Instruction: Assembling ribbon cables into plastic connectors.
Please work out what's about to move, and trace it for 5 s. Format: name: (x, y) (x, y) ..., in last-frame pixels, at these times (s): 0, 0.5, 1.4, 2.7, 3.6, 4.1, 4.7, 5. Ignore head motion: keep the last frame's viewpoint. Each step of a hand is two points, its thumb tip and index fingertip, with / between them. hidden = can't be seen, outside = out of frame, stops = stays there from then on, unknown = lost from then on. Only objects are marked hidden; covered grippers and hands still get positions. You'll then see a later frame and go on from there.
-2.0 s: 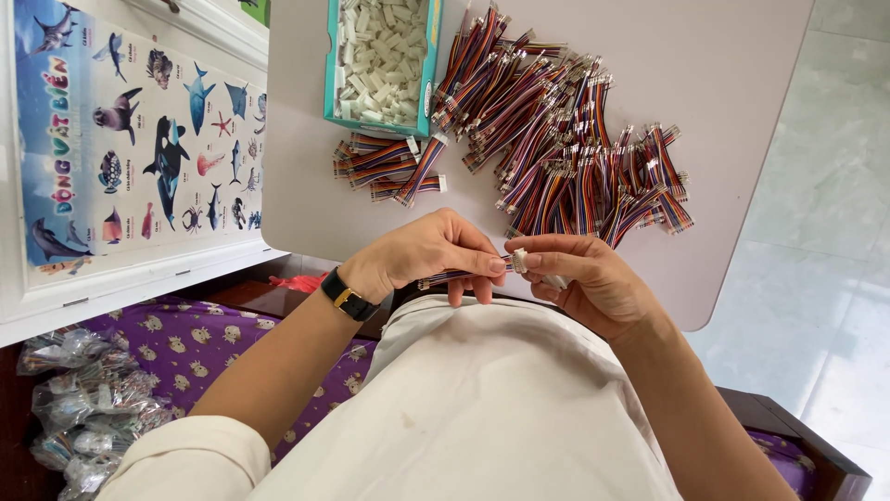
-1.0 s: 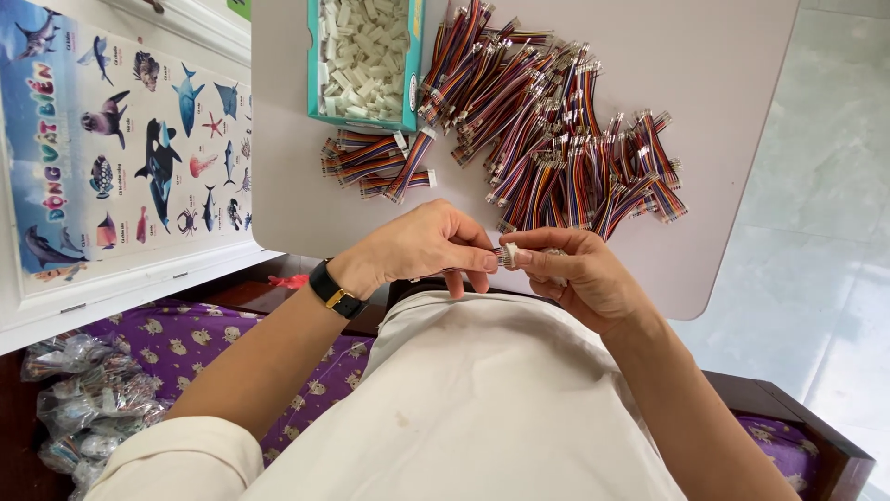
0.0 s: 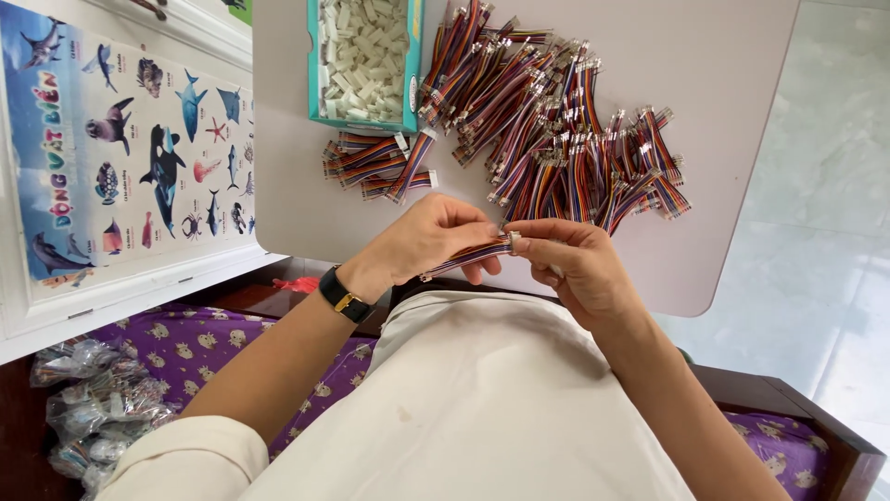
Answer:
multicolored ribbon cable: (469, 256) (476, 249) (473, 238) (480, 237) (410, 160) stops
multicolored ribbon cable: hidden hidden hidden hidden (576, 221) (545, 204) (518, 275) (510, 257)
white plastic connector: (513, 244) (514, 247) (515, 241) (508, 246) (446, 151) stops
handful of white plastic connectors: (551, 264) (553, 274) (551, 266) (543, 253) hidden hidden hidden (572, 265)
left hand: (494, 232)/(500, 249) (498, 249)/(499, 263) (498, 242)/(493, 242) (491, 244)/(486, 250) (541, 237)/(549, 232) (566, 234)/(577, 233) (552, 256)/(562, 263) (536, 236)/(541, 248)
right hand: (515, 250)/(512, 227) (517, 252)/(510, 229) (512, 246)/(511, 225) (500, 250)/(500, 230) (583, 230)/(584, 240) (556, 251)/(543, 259) (546, 228)/(532, 222) (568, 209)/(548, 195)

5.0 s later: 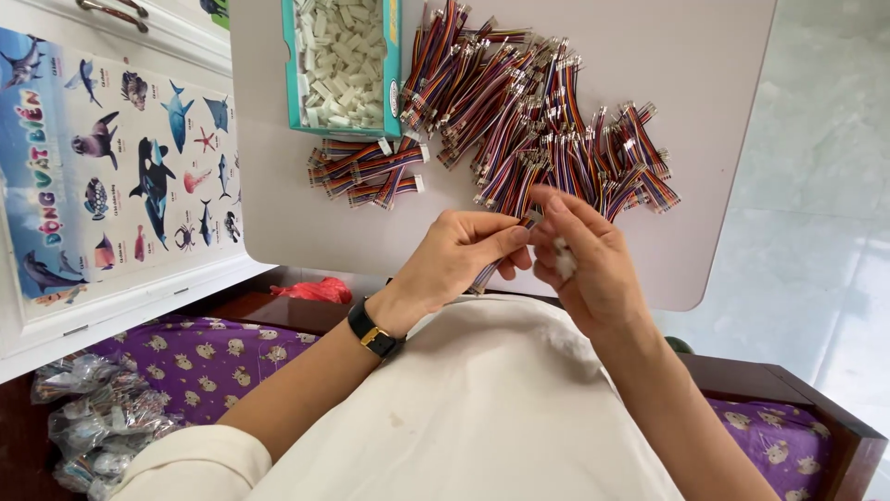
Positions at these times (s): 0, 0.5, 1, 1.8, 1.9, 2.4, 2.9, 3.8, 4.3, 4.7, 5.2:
multicolored ribbon cable: (501, 255) (487, 261) (489, 269) (481, 278) (480, 278) (487, 269) (487, 263) (481, 248) (433, 195) (397, 155) (397, 155)
multicolored ribbon cable: hidden hidden hidden hidden hidden hidden hidden hidden (570, 186) (561, 188) (532, 195)
white plastic connector: hidden (527, 239) (530, 251) (527, 266) (527, 267) (521, 267) (528, 255) (517, 252) (471, 190) (433, 138) (433, 138)
handful of white plastic connectors: (563, 260) (556, 258) (560, 277) (573, 287) (574, 279) (573, 263) (574, 258) (560, 255) (608, 246) hidden hidden
left hand: (525, 233)/(532, 244) (515, 251)/(522, 263) (516, 265)/(520, 276) (504, 279)/(506, 288) (506, 275)/(513, 278) (503, 273)/(505, 279) (506, 246)/(512, 263) (502, 258)/(501, 269) (452, 189)/(446, 160) (509, 228)/(509, 220) (533, 234)/(544, 224)
right hand: (556, 204)/(537, 191) (552, 231)/(529, 218) (536, 246)/(519, 240) (539, 269)/(525, 245) (537, 273)/(527, 248) (525, 274)/(526, 251) (528, 264)/(531, 246) (510, 259)/(512, 240) (618, 190)/(585, 205) (517, 212)/(502, 236) (526, 254)/(524, 268)

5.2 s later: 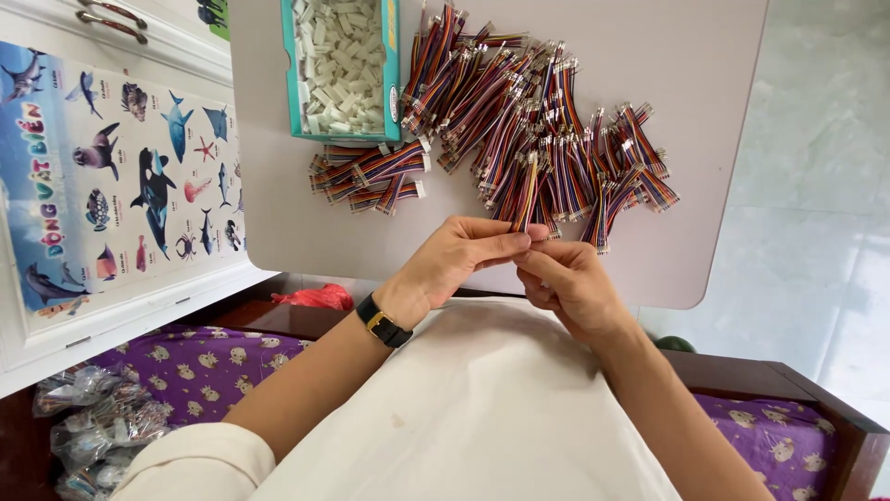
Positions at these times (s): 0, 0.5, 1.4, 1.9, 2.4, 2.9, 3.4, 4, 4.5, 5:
multicolored ribbon cable: (527, 199) (504, 231) (509, 261) (506, 279) (501, 279) (477, 256) (469, 275) (457, 279) stops
white plastic connector: hidden hidden hidden hidden hidden (540, 233) (515, 248) (516, 262) stops
handful of white plastic connectors: hidden hidden hidden hidden hidden (551, 262) (538, 276) (546, 282) (548, 275) (550, 268)
left hand: (528, 238)/(539, 227) (509, 205)/(526, 194) (536, 251)/(543, 245) (532, 262)/(542, 260) (528, 252)/(537, 256) (502, 233)/(512, 230) (500, 263)/(510, 263) (495, 276)/(500, 278) stops
right hand: (523, 258)/(521, 272) (518, 279)/(506, 276) (559, 222)/(550, 212) (540, 227)/(532, 229) (533, 226)/(528, 220) (542, 239)/(526, 204) (521, 238)/(515, 254) (530, 265)/(518, 242) (528, 273)/(517, 247) (523, 273)/(517, 250)

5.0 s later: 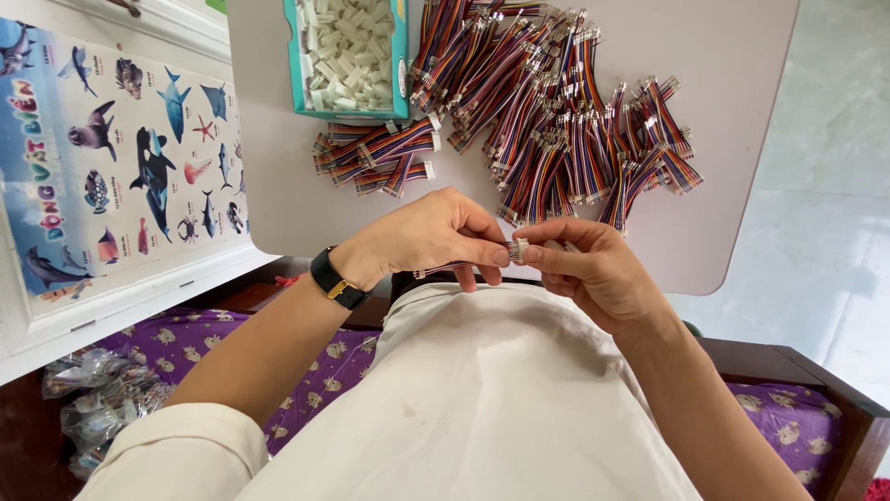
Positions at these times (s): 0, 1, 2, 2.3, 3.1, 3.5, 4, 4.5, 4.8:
multicolored ribbon cable: (462, 262) (481, 242) (393, 142) stops
multicolored ribbon cable: hidden hidden (560, 183) (549, 194) (558, 196) (527, 209) (525, 259) (522, 254) (520, 264)
white plastic connector: (520, 250) (511, 245) (433, 123) stops
handful of white plastic connectors: (558, 250) (555, 252) hidden hidden (596, 264) hidden hidden hidden hidden
left hand: (504, 262)/(511, 259) (488, 253)/(485, 270) (511, 219)/(491, 218) (527, 221)/(543, 204) (529, 185)/(560, 207) (533, 175)/(552, 174) (554, 249)/(563, 245) (554, 245)/(555, 255) (556, 246)/(560, 255)
right hand: (529, 256)/(523, 233) (507, 251)/(511, 232) (571, 215)/(566, 225) (552, 226)/(547, 242) (568, 228)/(564, 243) (529, 256)/(523, 264) (552, 212)/(550, 225) (559, 209)/(558, 207) (561, 206)/(551, 209)

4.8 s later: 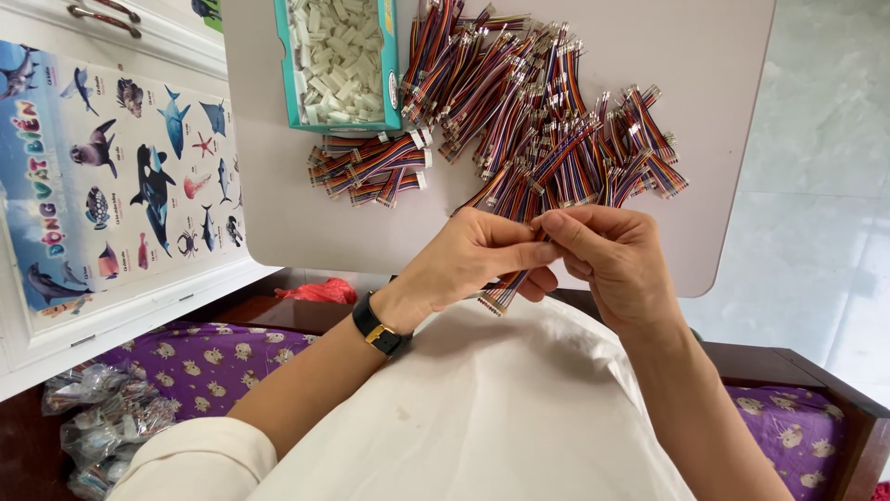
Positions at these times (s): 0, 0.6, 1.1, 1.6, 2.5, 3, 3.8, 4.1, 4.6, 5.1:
multicolored ribbon cable: (515, 271) (500, 277) (498, 281) (482, 288) (475, 281) (476, 279) (491, 267) (491, 270) (490, 257) (491, 253)
white plastic connector: hidden (553, 262) (543, 258) (540, 269) (533, 267) (533, 269) (532, 264) (529, 270) (529, 254) (523, 259)
handful of white plastic connectors: hidden (567, 266) (567, 277) (568, 287) hidden hidden hidden hidden hidden hidden
left hand: (550, 253)/(554, 262) (533, 273)/(541, 272) (530, 278)/(535, 281) (520, 285)/(522, 290) (513, 286)/(517, 285) (512, 282)/(516, 279) (517, 279)/(521, 277) (516, 279)/(520, 277) (518, 271)/(522, 286) (505, 260)/(503, 279)
right hand: (553, 214)/(544, 217) (561, 250)/(545, 225) (554, 263)/(540, 225) (554, 269)/(539, 252) (546, 271)/(536, 250) (542, 273)/(535, 251) (536, 266)/(538, 252) (533, 275)/(533, 257) (527, 261)/(532, 244) (514, 259)/(518, 246)

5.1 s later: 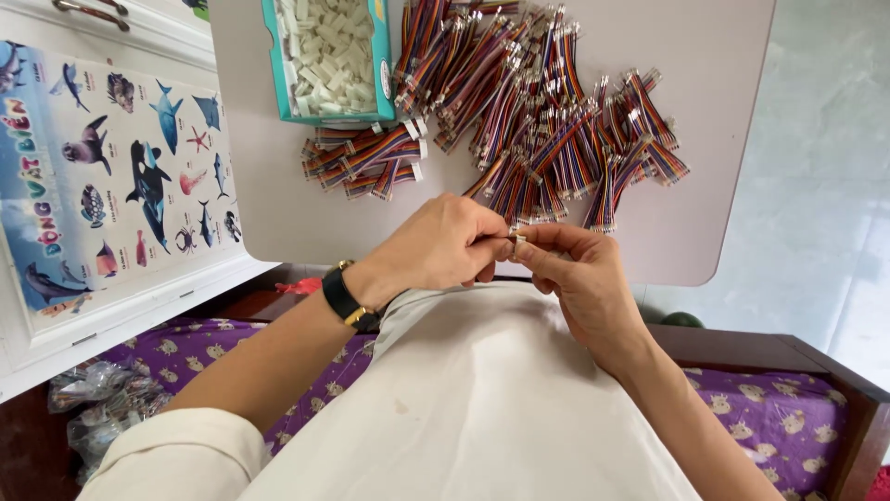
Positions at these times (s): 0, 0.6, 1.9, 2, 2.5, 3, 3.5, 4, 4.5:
multicolored ribbon cable: (484, 241) (385, 144) stops
multicolored ribbon cable: hidden (564, 170) (508, 273) (510, 272) (498, 258) (481, 267) (474, 267) (463, 269) (464, 268)
white plastic connector: (517, 246) (422, 123) stops
white plastic connector: hidden hidden hidden hidden (536, 237) (530, 248) (528, 254) (523, 253) (521, 256)
handful of white plastic connectors: hidden (584, 239) hidden hidden hidden (564, 273) (560, 277) (555, 276) hidden
left hand: (500, 249)/(498, 268) (519, 189)/(512, 171) (543, 260)/(547, 265) (546, 253)/(550, 264) (525, 255)/(535, 254) (515, 259)/(523, 262) (507, 261)/(513, 269) (503, 264)/(509, 271) (503, 271)/(513, 266)
right hand: (509, 247)/(513, 234) (583, 192)/(567, 202) (542, 229)/(532, 215) (546, 218)/(535, 210) (553, 235)/(545, 210) (545, 248)/(529, 238) (540, 255)/(525, 238) (541, 258)/(527, 236) (534, 258)/(524, 239)

